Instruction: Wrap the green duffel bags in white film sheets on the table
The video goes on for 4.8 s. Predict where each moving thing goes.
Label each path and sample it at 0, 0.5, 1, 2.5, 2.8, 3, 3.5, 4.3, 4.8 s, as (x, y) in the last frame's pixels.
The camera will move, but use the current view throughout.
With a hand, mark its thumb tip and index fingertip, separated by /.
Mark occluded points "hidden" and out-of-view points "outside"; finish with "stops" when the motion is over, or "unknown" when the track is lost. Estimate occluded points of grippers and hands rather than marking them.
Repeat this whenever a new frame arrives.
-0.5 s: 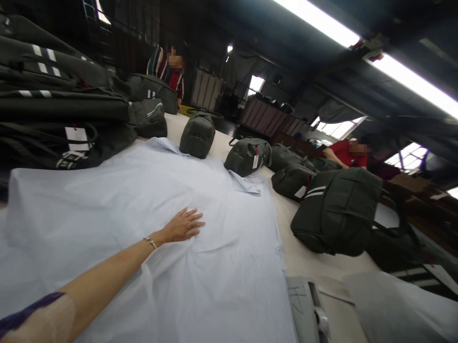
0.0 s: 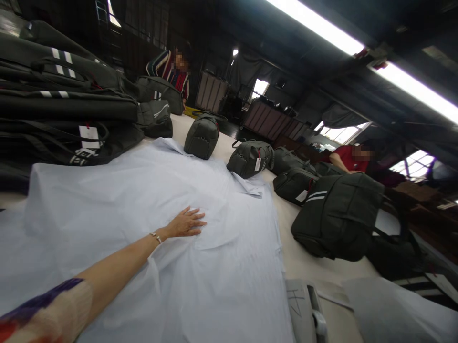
white film sheet: (140, 252) (141, 243) (145, 228) (137, 274) outside outside outside hidden outside
left hand: (198, 232)/(205, 225) (199, 236)/(205, 227) (200, 235)/(206, 226) (207, 202)/(212, 196) outside unknown

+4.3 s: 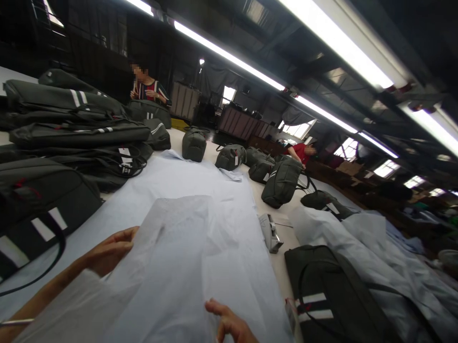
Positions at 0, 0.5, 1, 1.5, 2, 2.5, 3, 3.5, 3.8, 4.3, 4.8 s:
white film sheet: (165, 267) (167, 260) (170, 247) (165, 239) (173, 236) (183, 234) (174, 253) (179, 248) (182, 255) (176, 246) (176, 247)
right hand: outside (205, 289)/(201, 276) (223, 247)/(222, 239) (198, 209)/(202, 201) (212, 206)/(216, 201) (284, 237)/(284, 240) (280, 237)/(281, 241) (279, 236)/(280, 239) (284, 244)/(285, 248) (242, 226)/(243, 231) (209, 230)/(215, 227)

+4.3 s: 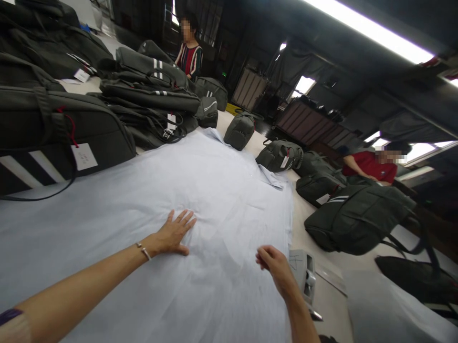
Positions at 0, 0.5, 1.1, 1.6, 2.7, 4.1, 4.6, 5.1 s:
white film sheet: (175, 229) (176, 228) (183, 223) (151, 247) (108, 259) (156, 251) (153, 256) (130, 261)
left hand: (186, 252)/(196, 221) (185, 255)/(196, 222) (208, 231)/(214, 208) (193, 256)/(205, 232) outside outside/(157, 289) outside/(157, 290) outside/(142, 283)
right hand: (258, 253)/(258, 259) (217, 229)/(225, 230) (217, 209)/(226, 200) (209, 245)/(223, 224) outside (315, 307)/(314, 305) (307, 332)/(313, 335) (201, 288)/(203, 289)

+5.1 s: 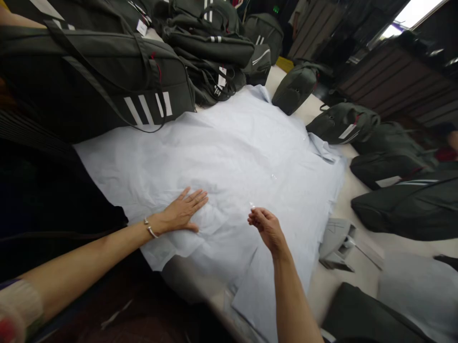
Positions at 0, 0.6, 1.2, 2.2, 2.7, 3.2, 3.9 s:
white film sheet: (200, 186) (195, 181) (195, 175) hidden hidden (196, 185) (203, 178)
left hand: (200, 230)/(209, 201) (189, 230)/(200, 200) (169, 259)/(195, 230) unknown
right hand: (256, 211)/(254, 214) (232, 206)/(242, 214) (238, 185)/(250, 180) (373, 270)/(359, 268) (353, 253)/(348, 256) (332, 269)/(327, 270) (198, 265)/(199, 276)

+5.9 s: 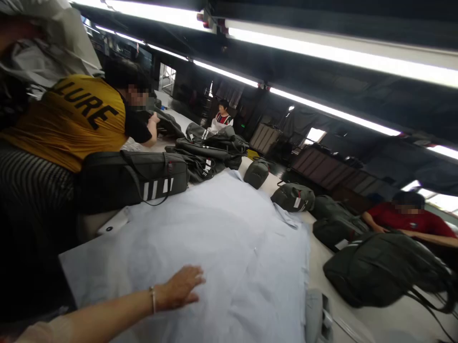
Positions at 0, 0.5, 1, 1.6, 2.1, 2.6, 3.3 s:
white film sheet: (193, 252) (187, 259) (179, 267) (175, 283) (171, 268) (185, 276) (177, 241)
green duffel bag with white stripes: outside outside (289, 316) (225, 225) (232, 228) (227, 224) (215, 220)
left hand: (188, 308)/(198, 293) (169, 288)/(180, 264) outside/(180, 301) outside/(181, 307) outside/(179, 309) outside/(180, 313) (220, 207)/(227, 199)

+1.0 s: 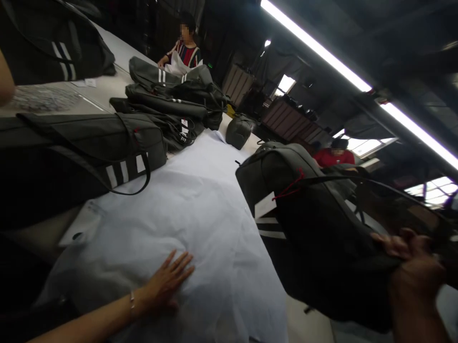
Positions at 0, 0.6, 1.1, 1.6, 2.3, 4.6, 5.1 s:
white film sheet: (186, 243) (187, 257) (178, 246) (193, 247) (184, 229) (220, 166) (251, 161)
green duffel bag with white stripes: (294, 261) (230, 199) (236, 200) (230, 197) (221, 199) (220, 190) (220, 190)
left hand: (178, 307)/(195, 266) (180, 321)/(198, 271) (178, 315)/(197, 273) (177, 320)/(198, 274) (223, 184)/(231, 174) unknown

